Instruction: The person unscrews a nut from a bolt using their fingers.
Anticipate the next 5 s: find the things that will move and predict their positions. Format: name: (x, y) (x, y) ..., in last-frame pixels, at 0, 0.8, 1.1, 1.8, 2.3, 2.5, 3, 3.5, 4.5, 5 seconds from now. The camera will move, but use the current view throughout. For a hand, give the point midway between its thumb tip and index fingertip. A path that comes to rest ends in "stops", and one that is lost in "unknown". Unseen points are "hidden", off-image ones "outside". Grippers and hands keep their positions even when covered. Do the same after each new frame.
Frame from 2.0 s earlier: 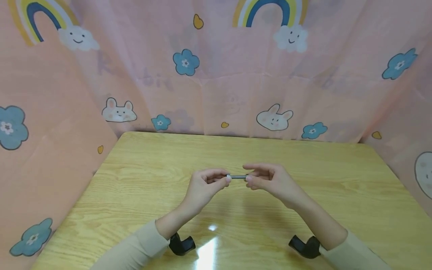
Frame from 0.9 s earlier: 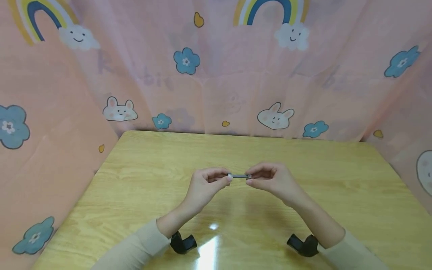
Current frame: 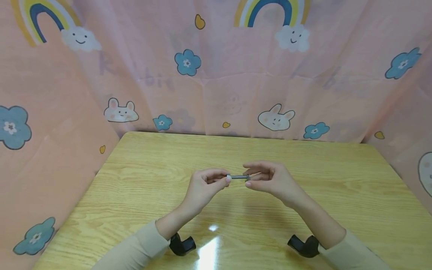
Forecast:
silver metal bolt: (236, 177) (236, 176) (235, 175) (236, 175) (234, 175) (234, 175) (230, 173) (226, 172) (226, 180) (228, 184)
silver hex nut: (248, 177) (248, 176) (249, 175) (249, 175) (251, 175) (252, 175) (253, 174) (257, 174) (251, 180) (248, 184)
left hand: (237, 176) (236, 176) (235, 174) (235, 175) (233, 174) (233, 174) (229, 173) (226, 172) (227, 179) (228, 182)
right hand: (251, 175) (251, 177) (251, 176) (250, 176) (253, 175) (254, 176) (256, 175) (260, 174) (256, 180) (252, 185)

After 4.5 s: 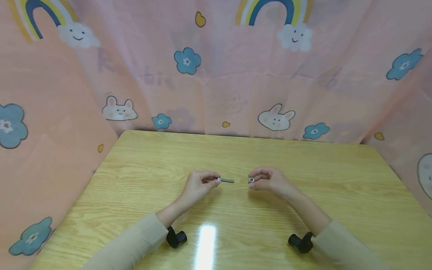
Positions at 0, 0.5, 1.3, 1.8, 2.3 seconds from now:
silver metal bolt: (225, 181) (227, 184) (229, 192) stops
silver hex nut: (251, 180) (247, 184) (245, 194) stops
left hand: (226, 179) (228, 182) (231, 190) (231, 191) (231, 194)
right hand: (255, 180) (252, 185) (250, 195) stops

